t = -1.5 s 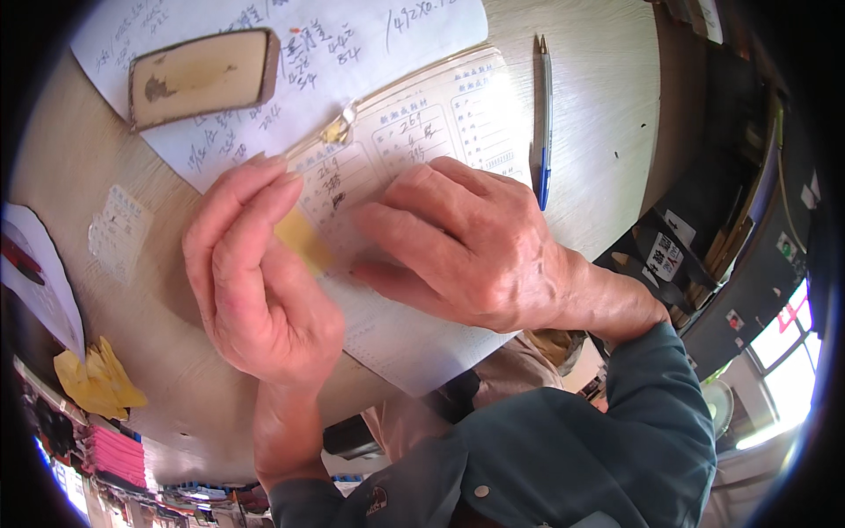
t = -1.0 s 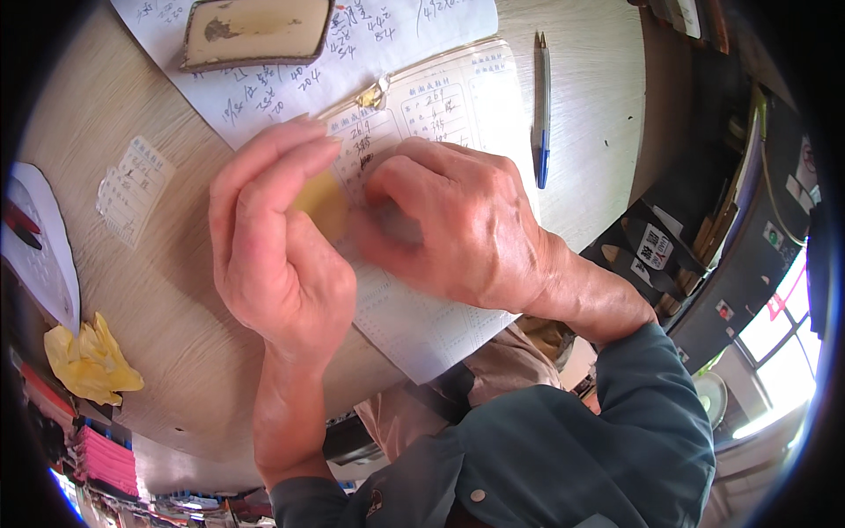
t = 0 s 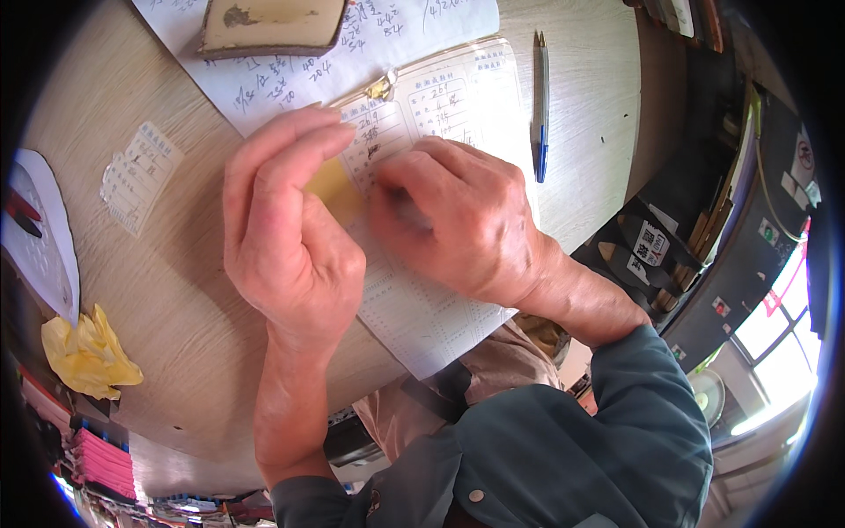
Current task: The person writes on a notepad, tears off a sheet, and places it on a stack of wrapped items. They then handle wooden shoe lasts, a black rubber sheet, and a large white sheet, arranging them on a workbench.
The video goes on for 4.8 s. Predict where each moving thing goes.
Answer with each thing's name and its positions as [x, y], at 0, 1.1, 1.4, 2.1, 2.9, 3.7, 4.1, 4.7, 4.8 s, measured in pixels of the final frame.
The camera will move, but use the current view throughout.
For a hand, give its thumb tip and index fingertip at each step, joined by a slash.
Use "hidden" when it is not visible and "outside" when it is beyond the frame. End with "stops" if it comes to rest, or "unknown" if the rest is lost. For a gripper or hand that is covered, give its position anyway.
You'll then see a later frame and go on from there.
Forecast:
white label with scribbled-out writing: [370, 140] [374, 133] [390, 130] [420, 134] [407, 225] [409, 218] [423, 201] [453, 227] [451, 214]
left hand: [293, 193]/[339, 122] [296, 193]/[340, 121] [294, 185]/[334, 111] [323, 156]/[353, 111] [323, 160]/[361, 119] [319, 155]/[357, 117] [325, 160]/[361, 122] [326, 161]/[365, 121] [340, 166]/[370, 125]
right hand: [384, 203]/[401, 185] [398, 187]/[393, 168] [433, 160]/[438, 145] [452, 180]/[457, 166] [456, 225]/[438, 216] [454, 211]/[432, 197] [478, 205]/[455, 197] [499, 203]/[460, 201] [493, 195]/[455, 187]

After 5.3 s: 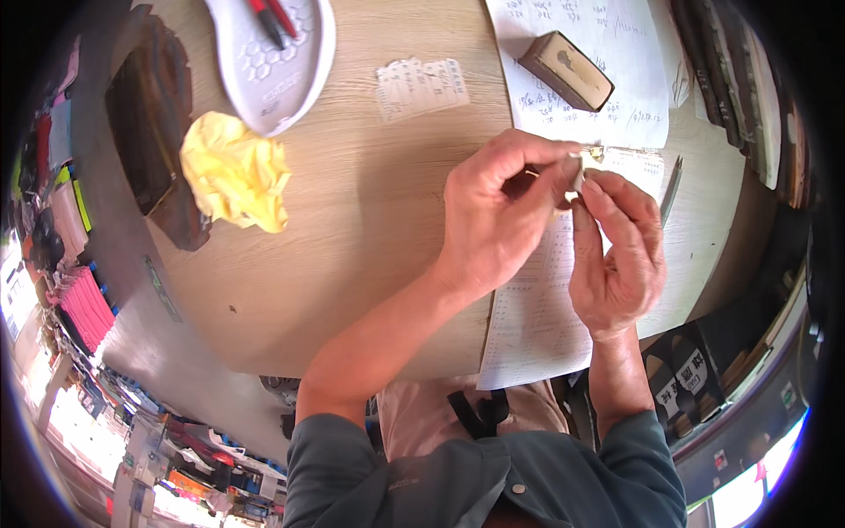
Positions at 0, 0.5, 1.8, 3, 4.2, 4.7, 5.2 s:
white label with scribbled-out writing: [577, 178] [298, 208] hidden hidden hidden hidden hidden
crumpled yellow backing paper: [235, 170] [235, 170] [241, 143] [206, 120] [227, 127] stops
left hand: [560, 166]/[576, 149] [265, 265]/[285, 201] [263, 181]/[251, 182] [234, 152]/[231, 132] [239, 213]/[246, 199] [512, 215]/[538, 197] [506, 199]/[528, 184]
right hand: [576, 209]/[581, 188] [328, 188]/[306, 183] [284, 177]/[295, 127] [265, 145]/[227, 74] [327, 221]/[303, 188] [566, 262]/[572, 246] [553, 236]/[552, 210]

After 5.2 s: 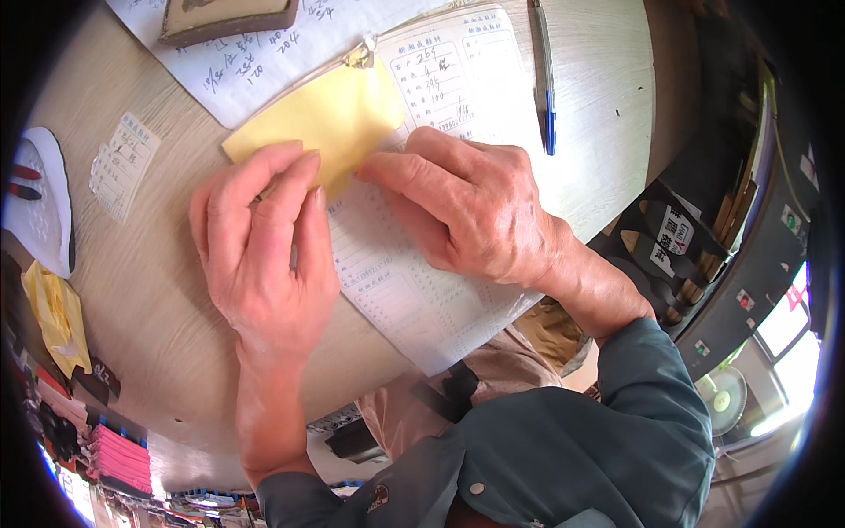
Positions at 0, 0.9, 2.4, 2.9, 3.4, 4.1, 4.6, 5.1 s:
crumpled yellow backing paper: [57, 318] [57, 318] [57, 318] [57, 318] [69, 297] [64, 312] [60, 324] [60, 324]
small white label scrap: hidden hidden [487, 99] [49, 395] hidden hidden [68, 346] [68, 346]
left hand: [304, 188]/[308, 157] [311, 189]/[311, 159] [313, 193]/[317, 161] [325, 165]/[300, 123] [377, 186]/[364, 145] [329, 183]/[339, 162] [328, 193]/[333, 152] [337, 133]/[352, 109]
right hand: [399, 190]/[364, 165] [404, 187]/[358, 166] [539, 97]/[507, 89] [40, 346]/[29, 345] [62, 276]/[49, 271] [95, 333]/[88, 327] [410, 95]/[420, 79] [399, 90]/[417, 77]

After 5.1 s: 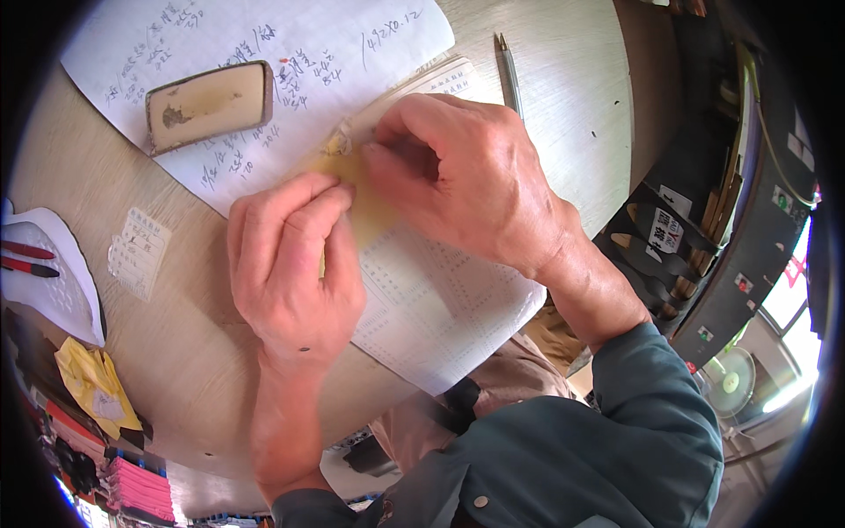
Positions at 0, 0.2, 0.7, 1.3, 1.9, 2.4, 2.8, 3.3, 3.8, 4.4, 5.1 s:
white handwritten label: [417, 154] [417, 154] [417, 154] [417, 154] [417, 154] [417, 154] [417, 154] [417, 154] [417, 154] [380, 141] [398, 125]
left hand: [328, 206]/[337, 188] [329, 200]/[334, 180] [327, 202]/[332, 178] [329, 200]/[335, 177] [330, 202]/[336, 180] [330, 200]/[337, 179] [331, 201]/[336, 181] [323, 214]/[332, 190] [318, 221]/[334, 197] [325, 221]/[337, 195] [328, 212]/[339, 191]
right hand: [378, 159]/[393, 143] [388, 159]/[390, 142] [377, 158]/[390, 137] [380, 158]/[386, 138] [380, 146]/[387, 132] [374, 146]/[385, 124] [379, 143]/[389, 127] [376, 145]/[384, 130] [382, 164]/[386, 137] [388, 160]/[392, 139] [410, 156]/[414, 145]

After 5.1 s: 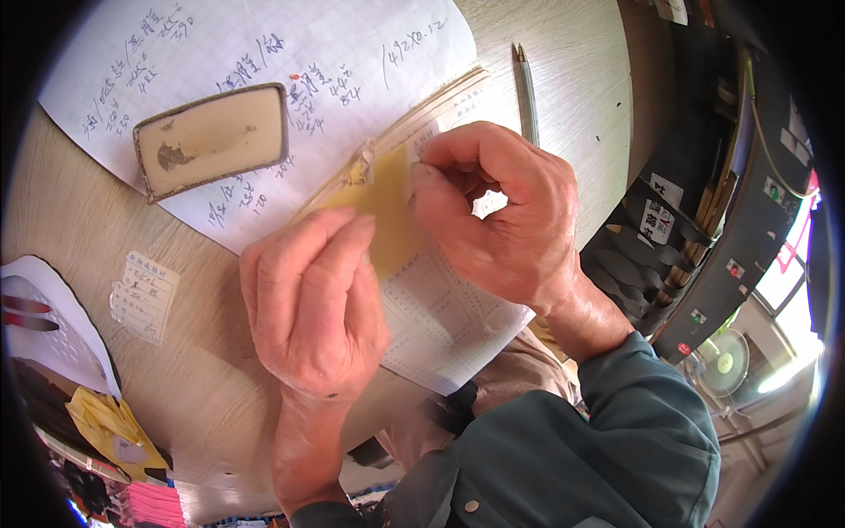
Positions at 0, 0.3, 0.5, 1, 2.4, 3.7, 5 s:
white handwritten label: [424, 152] [430, 152] [433, 166] [493, 179] outside [174, 316] [179, 304]
left hand: [345, 239]/[359, 219] [345, 235]/[357, 216] [345, 234]/[358, 215] [341, 233]/[349, 212] [381, 450]/[375, 443] [329, 384]/[330, 388] [325, 385]/[329, 389]
right hand: [427, 176]/[432, 166] [440, 175]/[443, 160] [448, 170]/[440, 145] [542, 178]/[527, 158] outside [183, 321]/[180, 320] [213, 324]/[217, 309]

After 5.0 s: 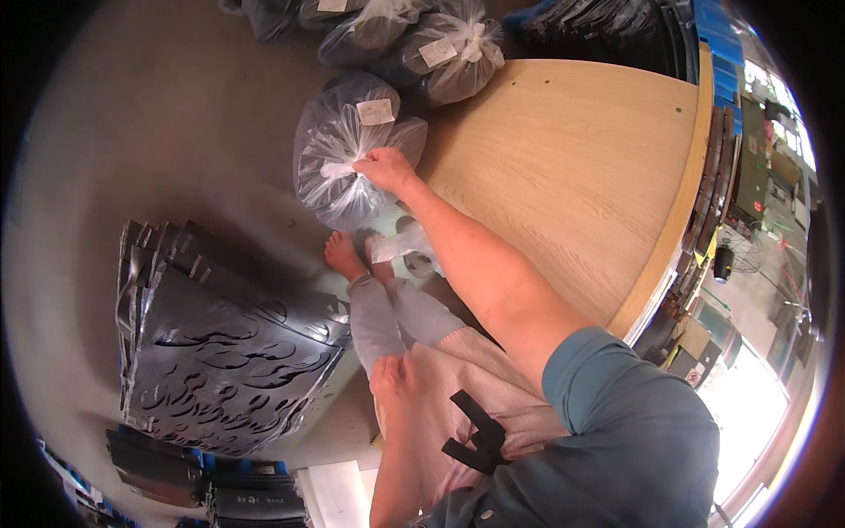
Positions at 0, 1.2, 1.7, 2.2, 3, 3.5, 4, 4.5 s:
white handwritten label: [375, 112] [382, 131] [514, 102] [582, 30] [547, 7] [596, 17] stops
tied clear bag of black pieces: [351, 152] [360, 145] [431, 160] [556, 41] [526, 30] [580, 52] stops
left hand: [405, 355]/[403, 362] [292, 302]/[284, 302] [323, 240]/[295, 221] [386, 202]/[361, 184] [301, 276]/[295, 268] [338, 282]/[337, 268] [546, 353]/[532, 340] [599, 376]/[590, 355]
right hand: [352, 167]/[364, 169] [354, 202]/[371, 208] [500, 218]/[505, 226] [578, 91]/[578, 100] [536, 73]/[543, 58] unknown

